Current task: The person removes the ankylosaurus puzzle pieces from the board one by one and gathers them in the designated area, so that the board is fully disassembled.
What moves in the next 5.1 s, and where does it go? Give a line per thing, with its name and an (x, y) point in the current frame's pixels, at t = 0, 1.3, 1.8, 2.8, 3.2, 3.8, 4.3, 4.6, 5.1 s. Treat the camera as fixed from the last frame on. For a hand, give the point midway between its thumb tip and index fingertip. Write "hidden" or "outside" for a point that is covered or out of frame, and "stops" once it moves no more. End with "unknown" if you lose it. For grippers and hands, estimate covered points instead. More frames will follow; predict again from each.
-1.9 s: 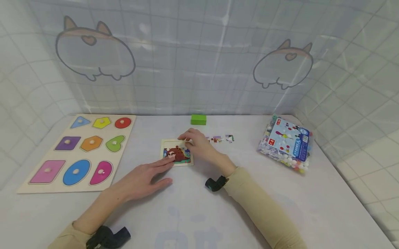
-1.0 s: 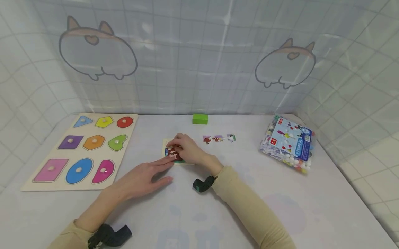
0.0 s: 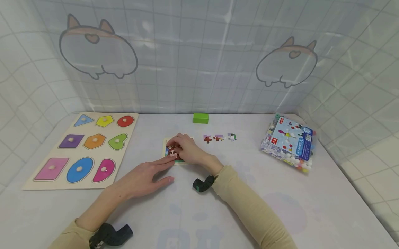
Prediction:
blue and brown jigsaw piece: (170, 150) (170, 150) (170, 150) (170, 149) (171, 145) (205, 139) (209, 142) (209, 148) (209, 147)
right hand: (164, 148) (163, 148) (163, 148) (164, 147) (165, 144) (199, 139) (206, 143) (204, 147) (205, 148)

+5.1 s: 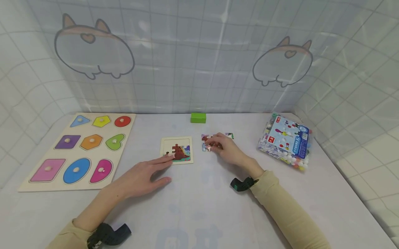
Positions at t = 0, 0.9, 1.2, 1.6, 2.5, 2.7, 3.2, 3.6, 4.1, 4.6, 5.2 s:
right hand: (202, 147) (202, 148) (202, 148) (203, 148) (203, 148) (203, 148) (204, 143) (189, 138) (172, 145) stops

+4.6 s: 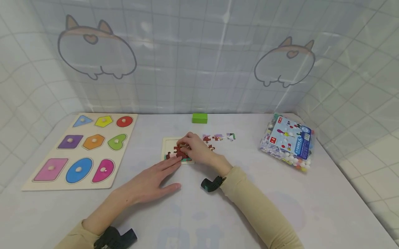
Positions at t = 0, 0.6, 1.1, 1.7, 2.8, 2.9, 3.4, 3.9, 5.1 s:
brown cross-shaped jigsaw piece: (178, 149) (178, 149) (178, 149) (178, 149) (179, 147) (179, 147) (179, 147) (180, 148) (220, 143)
right hand: (173, 147) (173, 148) (173, 148) (173, 148) (171, 147) (171, 147) (171, 147) (173, 145) (215, 137)

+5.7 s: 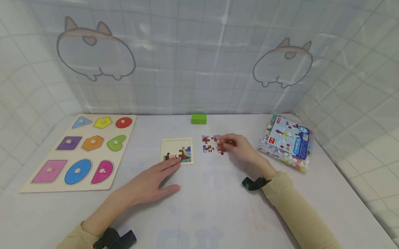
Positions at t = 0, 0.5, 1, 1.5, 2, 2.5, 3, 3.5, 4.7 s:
right hand: (216, 142) (216, 144) (215, 147) (214, 148) (214, 148) (215, 147) (215, 147) (215, 144) (178, 145)

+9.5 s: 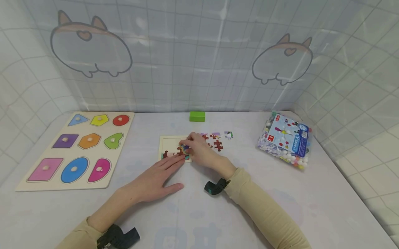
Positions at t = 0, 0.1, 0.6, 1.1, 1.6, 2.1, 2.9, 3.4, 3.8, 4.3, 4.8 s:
blue, green and brown jigsaw piece: (185, 147) (185, 147) (196, 140) (226, 137) (230, 143) stops
right hand: (177, 149) (177, 148) (191, 140) (220, 137) (226, 142) stops

